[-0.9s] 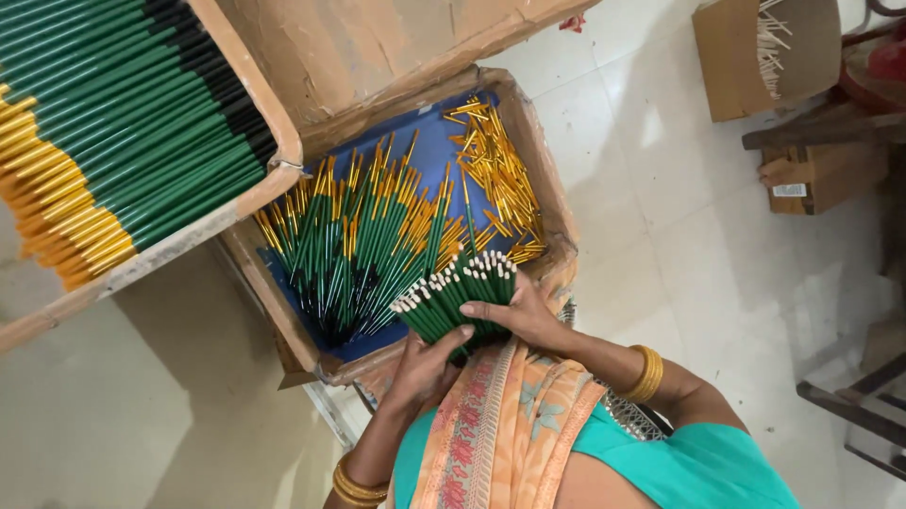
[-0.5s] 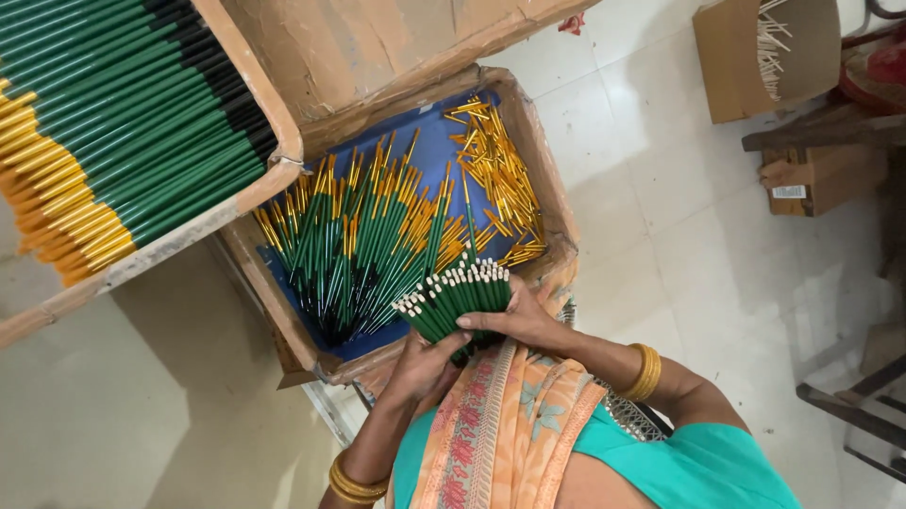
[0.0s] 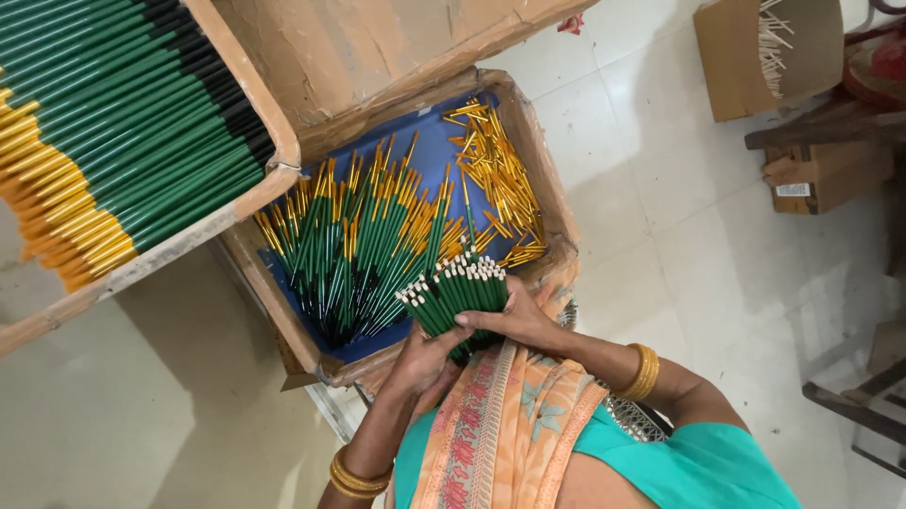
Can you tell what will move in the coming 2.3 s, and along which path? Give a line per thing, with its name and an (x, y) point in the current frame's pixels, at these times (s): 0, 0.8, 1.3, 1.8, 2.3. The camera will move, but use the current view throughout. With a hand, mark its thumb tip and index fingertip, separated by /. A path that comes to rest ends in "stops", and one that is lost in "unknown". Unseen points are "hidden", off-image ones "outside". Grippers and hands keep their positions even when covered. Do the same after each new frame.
bundle of green paintbrush handles with white tips: (453, 300) (441, 316) (461, 280) (462, 234) (511, 237)
left hand: (468, 326)/(467, 304) (453, 323)/(461, 277) (442, 282)/(455, 265) (416, 241)/(460, 228) (412, 217)/(471, 201)
right hand: (462, 320)/(456, 301) (480, 328)/(456, 310) (465, 298)/(458, 269) (456, 282)/(455, 230) (471, 272)/(482, 227)

